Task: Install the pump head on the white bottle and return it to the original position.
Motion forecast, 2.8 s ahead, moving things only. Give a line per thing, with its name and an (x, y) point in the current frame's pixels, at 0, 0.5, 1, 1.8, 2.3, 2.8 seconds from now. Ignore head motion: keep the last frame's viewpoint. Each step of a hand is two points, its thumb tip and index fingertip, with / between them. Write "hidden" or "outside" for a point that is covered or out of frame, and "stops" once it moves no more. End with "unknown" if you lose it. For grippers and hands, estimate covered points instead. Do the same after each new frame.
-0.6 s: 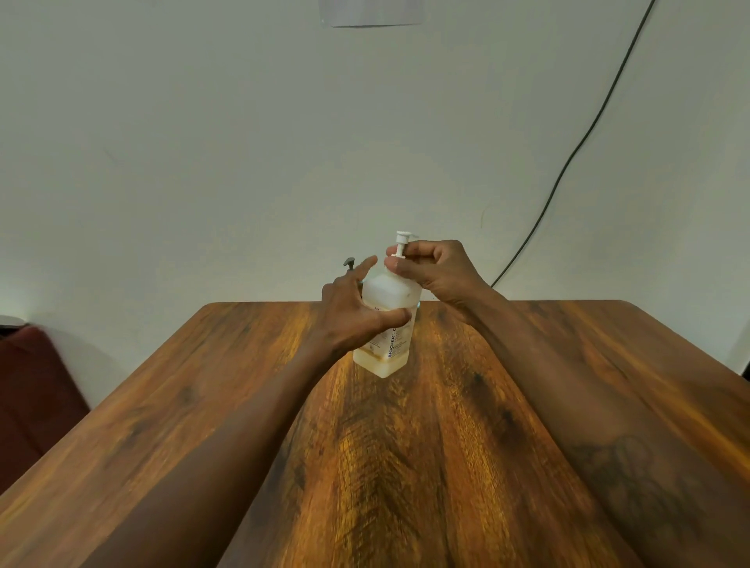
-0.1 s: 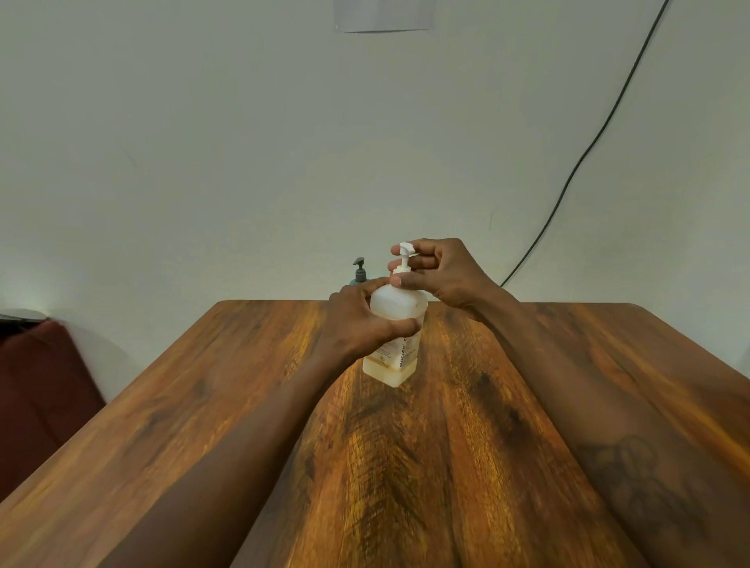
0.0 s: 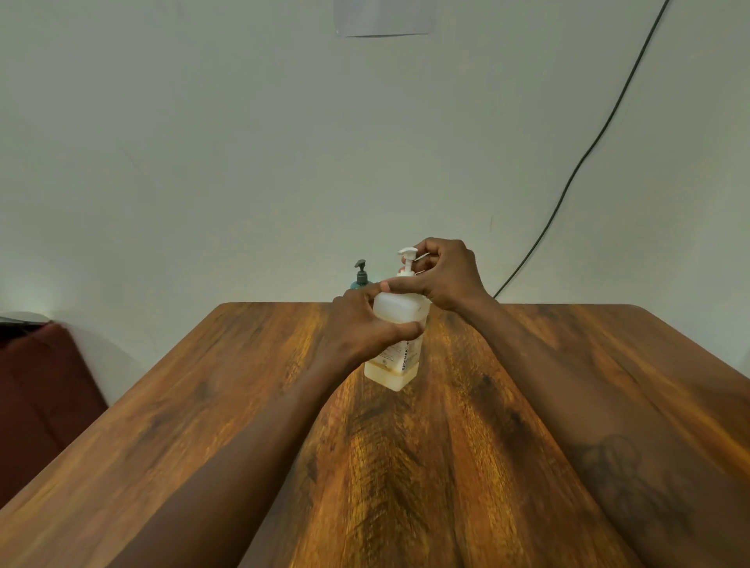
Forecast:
white translucent bottle: (397, 335) (392, 333) (403, 330) (457, 255) (516, 242) (536, 267)
white pump head: (407, 260) (391, 254) (408, 258) (468, 199) (520, 197) (537, 233)
left hand: (423, 322)/(401, 288) (407, 318)/(391, 289) (422, 313)/(404, 289) (474, 235)/(456, 227) (523, 238)/(514, 227) (532, 258)/(527, 252)
right hand: (384, 283)/(406, 262) (391, 282)/(392, 261) (401, 281)/(390, 245) (447, 208)/(465, 191) (513, 208)/(522, 197) (527, 241)/(537, 238)

